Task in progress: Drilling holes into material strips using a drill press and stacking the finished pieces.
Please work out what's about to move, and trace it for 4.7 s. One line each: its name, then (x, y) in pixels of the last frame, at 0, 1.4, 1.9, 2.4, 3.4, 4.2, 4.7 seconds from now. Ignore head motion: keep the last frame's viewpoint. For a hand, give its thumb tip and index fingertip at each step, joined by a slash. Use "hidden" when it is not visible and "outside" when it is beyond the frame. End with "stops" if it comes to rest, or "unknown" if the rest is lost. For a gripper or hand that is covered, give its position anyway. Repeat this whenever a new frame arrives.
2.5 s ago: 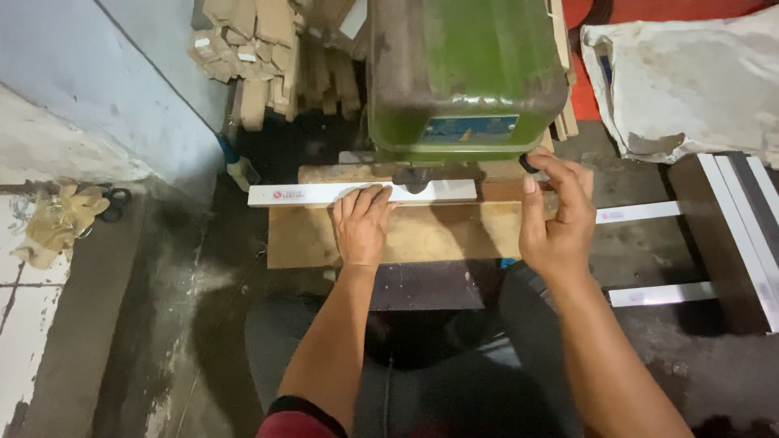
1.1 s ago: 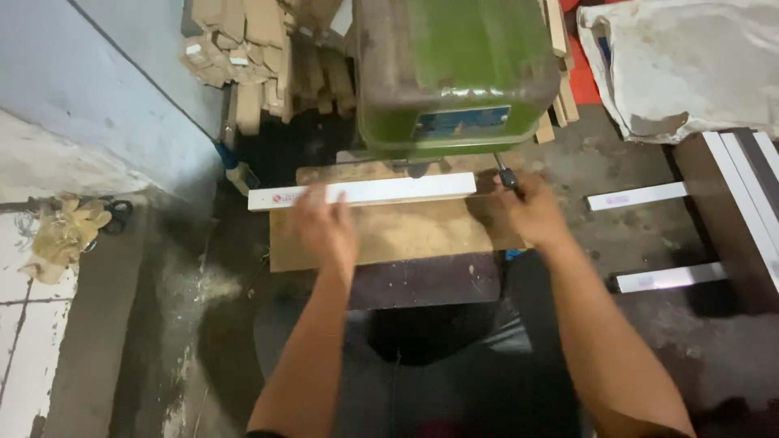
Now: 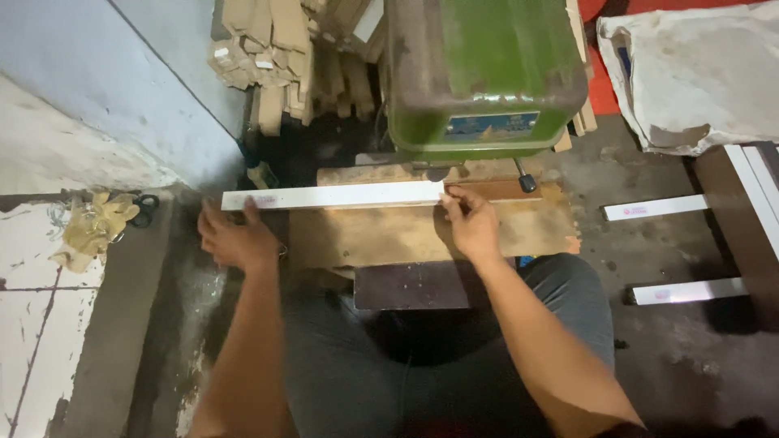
white laminated strip with red logo: (333, 195) (337, 192) (334, 192) (335, 193) (334, 190) (390, 200) (494, 193)
drill press feed handle with black knobs: (527, 183) (519, 176) (549, 152) (549, 154) (533, 160) (535, 179) (535, 179)
left hand: (256, 199)/(211, 203) (413, 214)/(419, 190) (416, 213)/(419, 190) (415, 214)/(420, 190) (409, 211)/(408, 188) (300, 212)/(271, 206) (410, 198)/(403, 187)
right hand: (449, 199)/(451, 194) (566, 79)/(568, 42) (556, 173)/(558, 148) (553, 172)/(557, 147) (529, 173)/(521, 163) (501, 201)/(503, 195) (615, 182)/(622, 194)

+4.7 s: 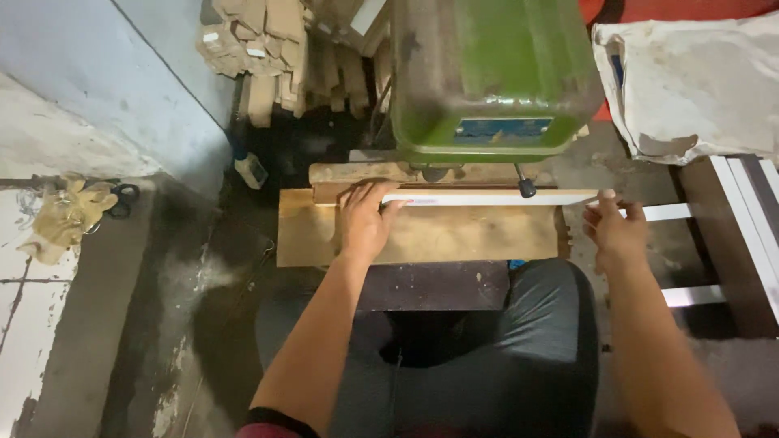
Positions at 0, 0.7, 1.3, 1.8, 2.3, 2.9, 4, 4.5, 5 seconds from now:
white laminated strip with red logo: (487, 197) (498, 190) (498, 191) (500, 192) (499, 188) (412, 199) (348, 193) stops
drill press feed handle with black knobs: (526, 187) (526, 187) (519, 186) (540, 179) (533, 186) (525, 187) (525, 187) (526, 188) (540, 179)
left hand: (403, 200)/(396, 188) (400, 194)/(397, 181) (396, 193)/(397, 180) (397, 198)/(400, 180) (396, 195)/(402, 179) (319, 200)/(314, 186) (416, 194)/(414, 180) stops
right hand: (606, 190)/(612, 203) (600, 190)/(614, 190) (517, 186)/(519, 184) (512, 176)/(516, 170) (555, 185)/(533, 181) (523, 213)/(522, 199) (453, 196)/(462, 182) (530, 184)/(521, 190) (511, 177)/(516, 189)

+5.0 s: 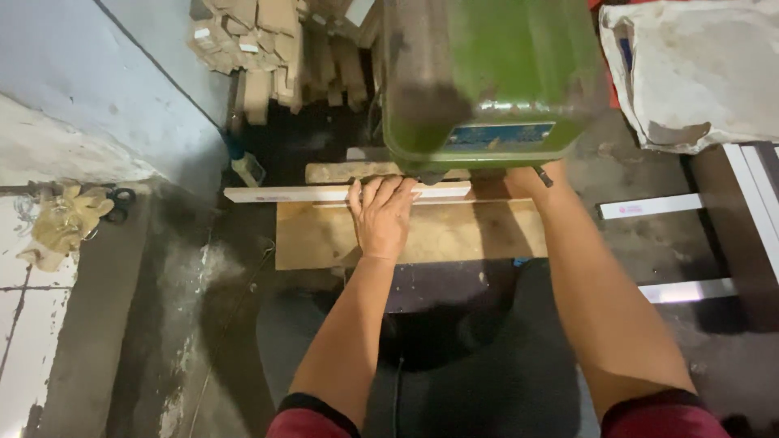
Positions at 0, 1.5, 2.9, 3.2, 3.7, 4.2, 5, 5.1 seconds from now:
white laminated strip with red logo: (347, 192) (566, 330) outside outside outside hidden hidden hidden
white laminated strip with red logo: (757, 226) (757, 226) (757, 226) (757, 226) (757, 226) (757, 226) (745, 236) (738, 235)
drill press feed handle with black knobs: (543, 176) hidden hidden hidden (518, 192) stops
narrow stack of white laminated strips: (734, 235) (734, 235) (734, 235) (734, 235) (734, 235) (734, 235) (718, 237) (712, 236)
left hand: (413, 193)/(413, 183) outside outside outside (775, 343)/(760, 306) (690, 278)/(671, 264) (690, 283)/(665, 278) (691, 283)/(665, 279)
right hand: (512, 175)/(518, 186) outside outside outside outside/(744, 359) outside/(759, 343) (760, 319)/(741, 331) (745, 318)/(728, 328)

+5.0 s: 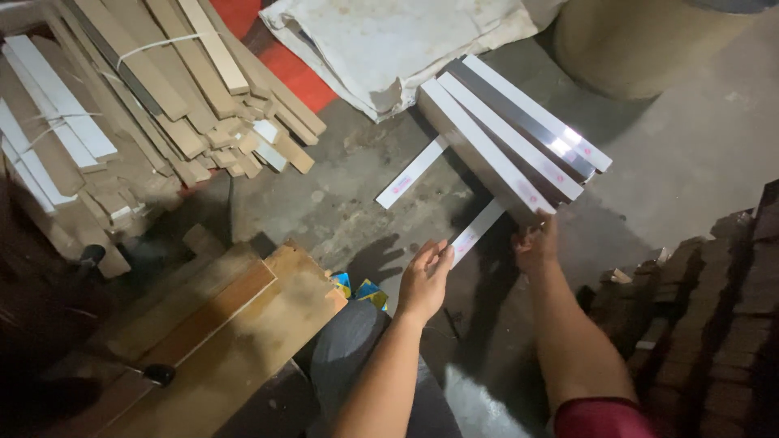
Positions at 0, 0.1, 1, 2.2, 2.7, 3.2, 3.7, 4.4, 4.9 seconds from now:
white laminated strip with red logo: (487, 146) (482, 149) (452, 196) (354, 291) (177, 357) (155, 358) (143, 365) (132, 382) (131, 383)
drill press feed handle with black knobs: (158, 374) (158, 374) (158, 374) (158, 374) (158, 374) (158, 374) (158, 374) (152, 380) (180, 331)
narrow stack of white laminated strips: (475, 156) (471, 159) (442, 204) (424, 235) stops
left hand: (453, 245)/(444, 242) (452, 246)/(444, 243) (447, 258)/(437, 249) outside/(274, 418) outside outside outside (130, 412)/(110, 397) (121, 415)/(115, 399)
right hand: (537, 206)/(535, 219) (528, 213)/(527, 224) (503, 258)/(501, 265) (321, 328)/(333, 317) (271, 274)/(298, 245) (271, 268)/(276, 258) (271, 271)/(270, 266) (160, 361)/(187, 364) (133, 281)/(132, 275)

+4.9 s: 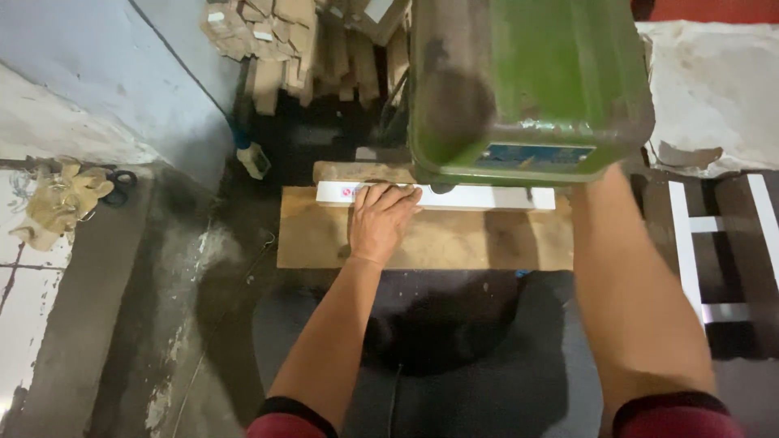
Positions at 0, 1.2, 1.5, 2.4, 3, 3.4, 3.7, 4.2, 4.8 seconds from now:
white laminated strip with red logo: (435, 196) (434, 193) (437, 193) (435, 193) (447, 191) (489, 194) stops
drill press feed handle with black knobs: (531, 190) (577, 183) (583, 180) (543, 196) (539, 190) (539, 190) (539, 190) (541, 196) (565, 185)
left hand: (420, 208)/(423, 196) (422, 207)/(422, 192) (422, 207)/(421, 195) (422, 208)/(421, 194) (334, 192)/(325, 199) (375, 194)/(373, 193) (375, 192)/(375, 191) (424, 208)/(421, 190) (423, 203)/(424, 190)
right hand: (535, 138)/(527, 134) (571, 205)/(581, 178) (585, 187)/(588, 168) (565, 190)/(543, 194) (560, 201)/(561, 200) (600, 203)/(594, 207) (599, 201)/(594, 204) (556, 197)/(545, 203) (550, 102)/(538, 90)

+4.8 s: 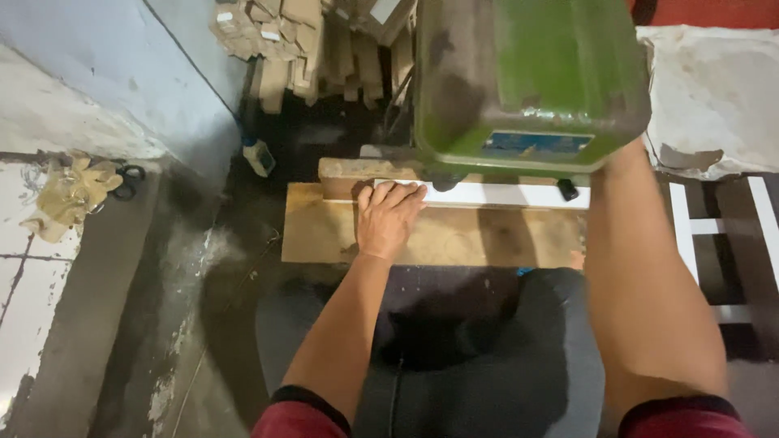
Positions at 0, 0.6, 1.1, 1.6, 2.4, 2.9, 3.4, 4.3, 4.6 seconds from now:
white laminated strip with red logo: (489, 195) (493, 197) (489, 195) (487, 196) (490, 193) (507, 197) (538, 201) stops
drill press feed handle with black knobs: (567, 189) (597, 165) (575, 177) (593, 166) (539, 193) (533, 196) (533, 196) (560, 188) (571, 188)
left hand: (426, 206)/(427, 193) (426, 207)/(427, 195) (426, 206)/(427, 193) (426, 206)/(426, 194) (421, 203)/(423, 188) (388, 201)/(388, 200) (420, 197)/(423, 194) stops
right hand: (553, 107)/(541, 95) (582, 190)/(598, 155) (570, 208)/(588, 176) (592, 176)/(598, 157) (565, 188)/(541, 199) (617, 203)/(616, 202) (645, 213)/(640, 212) (536, 191)/(528, 194) (545, 143)/(541, 122)

